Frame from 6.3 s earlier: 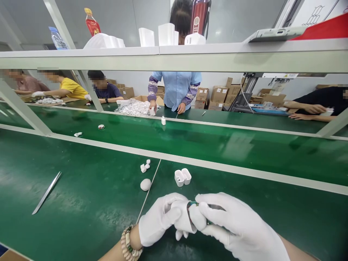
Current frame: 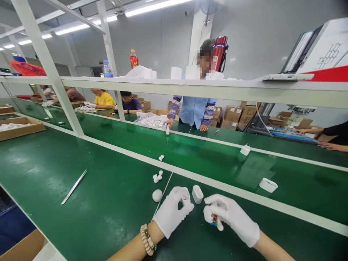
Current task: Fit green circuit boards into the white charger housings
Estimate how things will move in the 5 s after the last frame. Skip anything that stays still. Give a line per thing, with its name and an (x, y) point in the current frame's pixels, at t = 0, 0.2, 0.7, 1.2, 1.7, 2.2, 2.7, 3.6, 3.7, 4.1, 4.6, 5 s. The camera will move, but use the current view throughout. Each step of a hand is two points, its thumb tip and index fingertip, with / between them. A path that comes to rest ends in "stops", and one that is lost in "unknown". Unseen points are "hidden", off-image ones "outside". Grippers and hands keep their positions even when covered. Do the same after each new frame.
white charger housing: (184, 197) (186, 196) (197, 213) (199, 218) (197, 218) (200, 221) (199, 220) (200, 224) (200, 225) (199, 222) (198, 234) (198, 241)
green circuit board with white pad: (210, 215) (217, 229) (224, 248) (218, 233) (211, 217) (213, 220) (212, 218) (207, 225) (208, 226) (206, 224) (204, 232) (202, 238)
left hand: (188, 203)/(188, 203) (189, 202)/(189, 202) (195, 224)/(196, 202) (199, 228)/(203, 205) (204, 230)/(205, 207) (203, 233)/(207, 212) (205, 235)/(204, 210) (202, 241)/(204, 212) (204, 245)/(204, 214) (201, 236)/(203, 207) (201, 237)/(204, 227) (216, 258)/(211, 256)
right hand: (207, 203)/(205, 203) (216, 229)/(212, 223) (228, 259)/(217, 246) (220, 246)/(213, 228) (213, 236)/(210, 216) (214, 238)/(214, 237) (211, 242)/(204, 224) unknown

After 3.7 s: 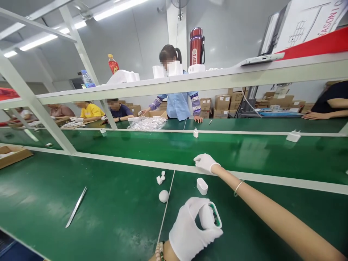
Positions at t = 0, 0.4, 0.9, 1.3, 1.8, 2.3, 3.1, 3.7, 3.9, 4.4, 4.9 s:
white charger housing: (208, 216) (206, 213) (205, 226) (206, 235) (216, 243) (212, 241) (214, 237) (216, 243) (215, 239) (216, 240) (212, 227)
green circuit board with white pad: (214, 215) (211, 213) (206, 226) (205, 234) (216, 243) (213, 241) (215, 237) (217, 243) (216, 239) (216, 241) (212, 227)
left hand: (216, 234)/(211, 204) (211, 226)/(208, 198) (211, 227)/(213, 217) (228, 243)/(224, 242) outside/(227, 255) (229, 260)/(224, 255) (231, 251)/(225, 251) outside/(226, 255) (232, 255)/(225, 255) (231, 253)/(226, 248) (225, 236)/(224, 216)
right hand: (192, 160)/(193, 159) (185, 174)/(183, 173) (215, 240)/(201, 219) (208, 240)/(194, 208) (208, 229)/(209, 230) (211, 233)/(209, 228) (212, 223)/(222, 235) (216, 229)/(224, 239) (214, 225)/(222, 235) (214, 231)/(220, 236) (216, 228)/(202, 217)

